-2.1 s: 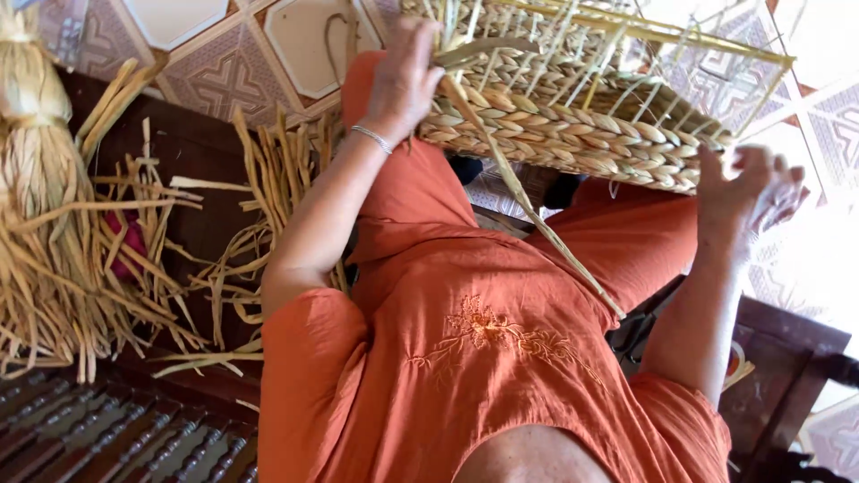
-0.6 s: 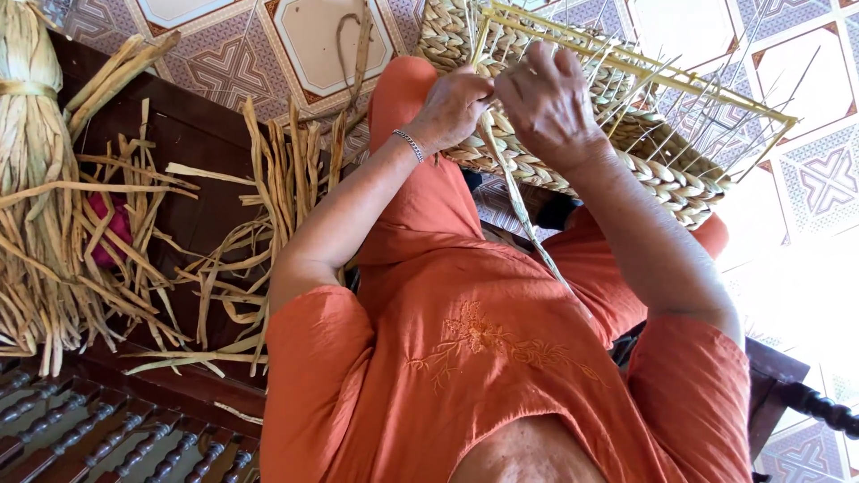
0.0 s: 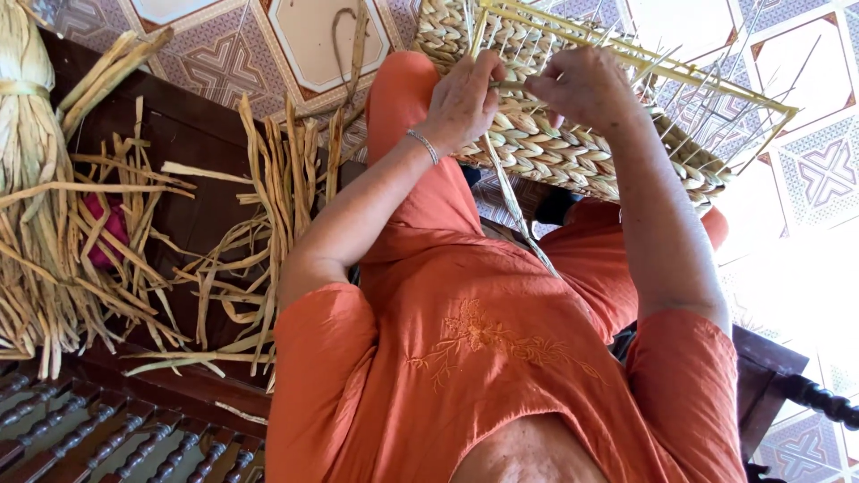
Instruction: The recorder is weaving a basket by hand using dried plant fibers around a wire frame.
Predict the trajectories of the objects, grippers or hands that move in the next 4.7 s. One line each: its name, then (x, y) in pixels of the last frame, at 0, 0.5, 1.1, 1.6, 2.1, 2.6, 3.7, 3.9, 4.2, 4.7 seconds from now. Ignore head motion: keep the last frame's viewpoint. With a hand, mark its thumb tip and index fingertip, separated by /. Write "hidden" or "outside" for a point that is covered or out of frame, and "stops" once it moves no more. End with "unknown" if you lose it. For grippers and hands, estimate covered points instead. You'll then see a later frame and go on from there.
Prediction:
woven basket on wire frame: (593, 107) (595, 105) (596, 103) (592, 100) (597, 98) (601, 100) (605, 95) (605, 93) (604, 93) (593, 93)
long pale tapered fiber strand: (510, 196) (513, 190) (519, 189) (559, 212) (556, 96) (560, 118) (578, 160) (590, 156) (583, 153) hidden
short olive dried fiber strand: (517, 86) (519, 105) hidden hidden (521, 135) hidden hidden hidden hidden hidden
left hand: (491, 88)/(495, 76) (493, 82)/(490, 76) (492, 70)/(490, 44) (507, 85)/(517, 94) (520, 94)/(506, 94) (504, 85)/(506, 66) (529, 84)/(533, 80) (532, 100)/(532, 92) (535, 92)/(531, 82) (532, 68)/(531, 30)
right hand: (534, 83)/(543, 97) (538, 96)/(540, 106) (506, 117)/(524, 127) (517, 128)/(532, 134) (558, 87)/(562, 97) (534, 88)/(552, 92) (536, 99)/(542, 97) (552, 94)/(558, 89) (550, 91)/(570, 102) (558, 92)/(564, 113)

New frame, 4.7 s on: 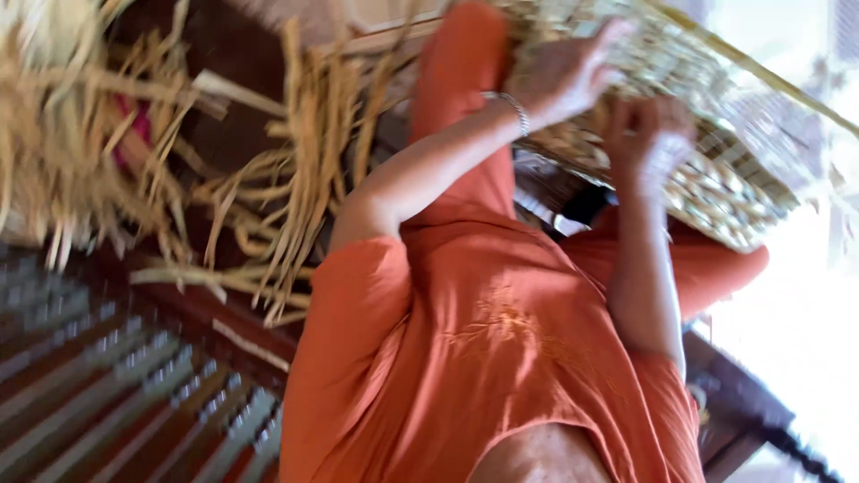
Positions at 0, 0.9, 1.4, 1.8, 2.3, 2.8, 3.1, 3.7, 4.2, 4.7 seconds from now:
woven basket on wire frame: (664, 114) (632, 116) (660, 117) (695, 118) (705, 107) (701, 112) (711, 108) (719, 108) (700, 113) (698, 114)
long pale tapered fiber strand: hidden hidden hidden (641, 174) (613, 126) (606, 130) (634, 131) (646, 128) (661, 113) (632, 150)
broad tan dried fiber strand: hidden (343, 66) (572, 156) (754, 259) (706, 225) (712, 219) (730, 227) (717, 103) (678, 183) (655, 226)
left hand: (608, 75)/(620, 35) (337, 92)/(332, 98) (536, 137)/(540, 129) (621, 80)/(635, 54) (597, 88)/(597, 92) (610, 83)/(612, 77) (631, 56)/(674, 21) (617, 110)/(642, 104) (639, 106)/(636, 95) (646, 88)/(643, 85)
right hand: (629, 106)/(629, 128) (619, 111)/(629, 116) (683, 120)/(654, 113) unknown

